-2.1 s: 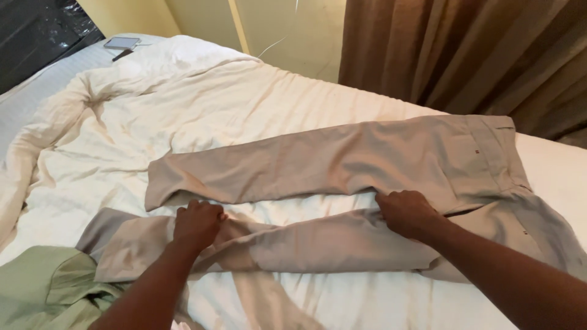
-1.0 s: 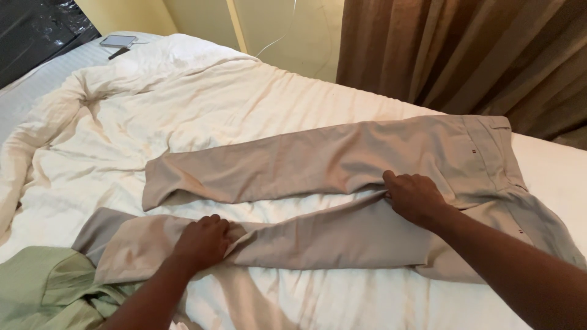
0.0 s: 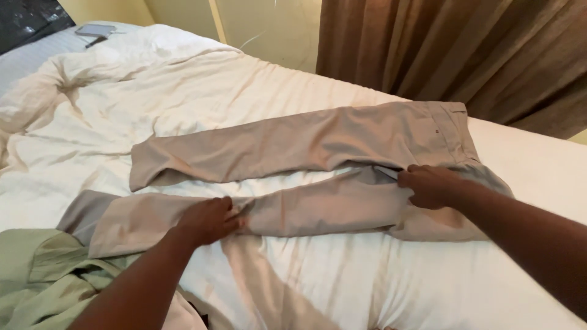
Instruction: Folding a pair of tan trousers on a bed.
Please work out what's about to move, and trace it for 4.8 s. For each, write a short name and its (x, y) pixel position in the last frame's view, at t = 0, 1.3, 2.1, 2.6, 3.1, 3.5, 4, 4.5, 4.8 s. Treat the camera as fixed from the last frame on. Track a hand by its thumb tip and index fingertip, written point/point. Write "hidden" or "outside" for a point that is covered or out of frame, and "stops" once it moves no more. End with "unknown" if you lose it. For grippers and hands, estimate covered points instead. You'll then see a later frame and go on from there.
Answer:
left hand: (233, 214)/(223, 209) (233, 217)/(234, 205) (226, 209)/(230, 204) (232, 209)/(230, 210) (267, 212)/(264, 200) (273, 207)/(272, 203) (256, 219)/(244, 212) (195, 229)/(201, 223) (178, 220)/(177, 221)
right hand: (414, 203)/(402, 184) (446, 198)/(429, 181) (428, 226)/(409, 215) (432, 216)/(430, 214) (397, 184)/(373, 174) (387, 179)/(375, 161) (397, 161)/(398, 155) stops

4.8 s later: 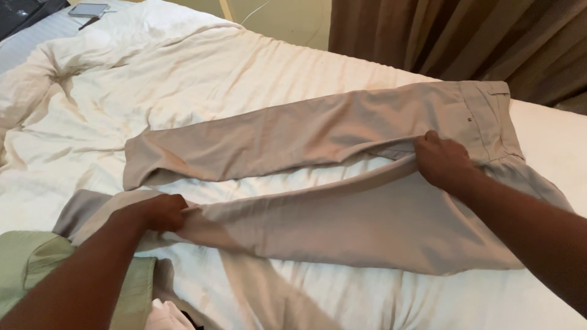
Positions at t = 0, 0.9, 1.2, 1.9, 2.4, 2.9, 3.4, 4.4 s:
tan trousers: (345, 185) (338, 184) (337, 185) (333, 181) (336, 180) (335, 179) (332, 178) (333, 175)
left hand: (181, 219)/(181, 219) (118, 206)/(132, 192) (119, 206)/(110, 207) (93, 171)/(82, 185) (104, 203)/(85, 217) (101, 209)/(88, 217) (91, 230)/(69, 226) (228, 256)/(230, 211)
right hand: (423, 156)/(423, 147) (427, 155)/(426, 148) (429, 155)/(428, 146) (422, 160)/(406, 152) (418, 180)/(403, 162) (414, 192)/(397, 166) (400, 204)/(390, 169) (419, 246)/(407, 186)

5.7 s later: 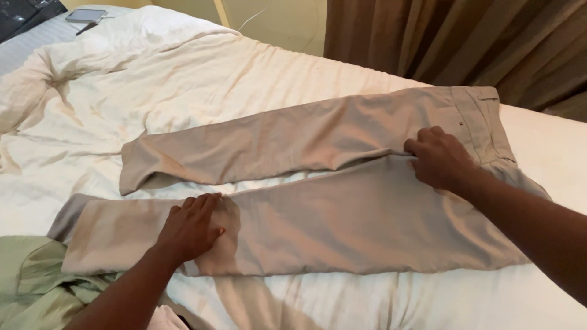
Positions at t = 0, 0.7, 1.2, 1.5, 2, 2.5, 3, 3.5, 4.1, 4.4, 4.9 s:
left hand: (220, 231)/(217, 195) (197, 209)/(197, 181) (158, 195)/(154, 159) (143, 187)/(127, 159) (129, 185)/(105, 165) (194, 187)/(187, 164) (218, 199)/(218, 178) (210, 188)/(216, 184) (178, 197)/(184, 192) (160, 202)/(166, 191) (165, 209)/(162, 192)
right hand: (410, 165)/(411, 151) (420, 182)/(404, 172) (415, 178)/(383, 153) (414, 178)/(383, 155) (395, 171)/(394, 145) (402, 194)/(381, 159) (424, 170)/(414, 159) (431, 166)/(423, 162) (436, 165)/(425, 163) stops

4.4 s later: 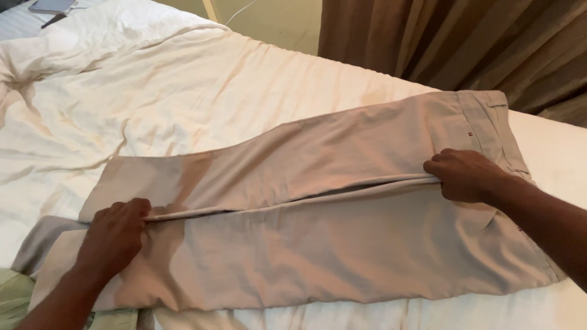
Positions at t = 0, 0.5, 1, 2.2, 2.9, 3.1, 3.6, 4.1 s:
tan trousers: (325, 202) (323, 202) (324, 201) (345, 230) (346, 220) (340, 208) (330, 183) (307, 166)
left hand: (140, 226)/(147, 212) (146, 232)/(143, 213) (130, 219)/(126, 221) (66, 230)/(47, 228) (85, 224)/(67, 213) (81, 210)/(76, 203) (95, 168)/(91, 166) (108, 151)/(103, 153)
right hand: (448, 181)/(436, 178) (450, 181)/(440, 177) (470, 162)/(456, 158) (562, 116)/(554, 114) (552, 124)/(539, 122) (550, 110)/(537, 109) (493, 113)/(496, 93) (449, 87)/(446, 85)

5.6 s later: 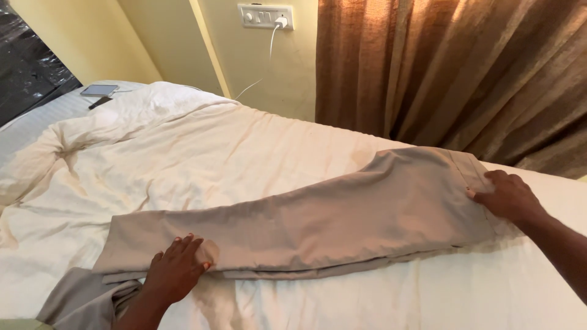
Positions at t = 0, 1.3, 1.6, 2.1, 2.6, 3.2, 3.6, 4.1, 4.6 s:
tan trousers: (316, 222) (315, 224) (315, 224) (304, 228) (298, 233) (287, 233) (289, 234) (285, 234) (284, 237)
left hand: (207, 265)/(197, 239) (217, 289)/(222, 251) (218, 289)/(222, 251) (221, 265)/(223, 250) (301, 213)/(283, 202) (339, 223)/(328, 227) (332, 216)/(324, 228) (329, 238)/(330, 244) (323, 258)/(324, 230)
right hand: (469, 195)/(488, 174) (500, 199)/(514, 203) (484, 181)/(492, 172) (411, 180)/(419, 161) (356, 224)/(348, 210) (352, 253)/(340, 225) (368, 249)/(364, 239) (359, 265)/(362, 256) (329, 229)/(348, 225)

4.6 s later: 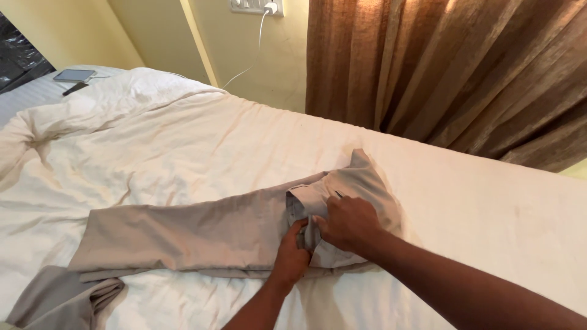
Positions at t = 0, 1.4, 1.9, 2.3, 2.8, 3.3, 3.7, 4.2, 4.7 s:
tan trousers: (271, 229) (261, 231) (262, 233) (265, 237) (270, 241) (269, 247) (279, 244) (283, 238) (291, 228)
left hand: (310, 249)/(311, 222) (309, 230)/(306, 228) (306, 226)/(293, 210) (309, 225)/(307, 210) (329, 226)/(329, 217) (318, 243)/(307, 224) (206, 300)/(213, 284) (186, 272)/(183, 250) (179, 295)/(185, 265)
right hand: (316, 221)/(335, 216) (324, 238)/(317, 232) (322, 254)/(318, 222) (321, 248)/(336, 216) (349, 237)/(356, 213) (372, 232)/(367, 214) (392, 227)/(384, 198) (407, 196)/(417, 179) (444, 192)/(455, 179)

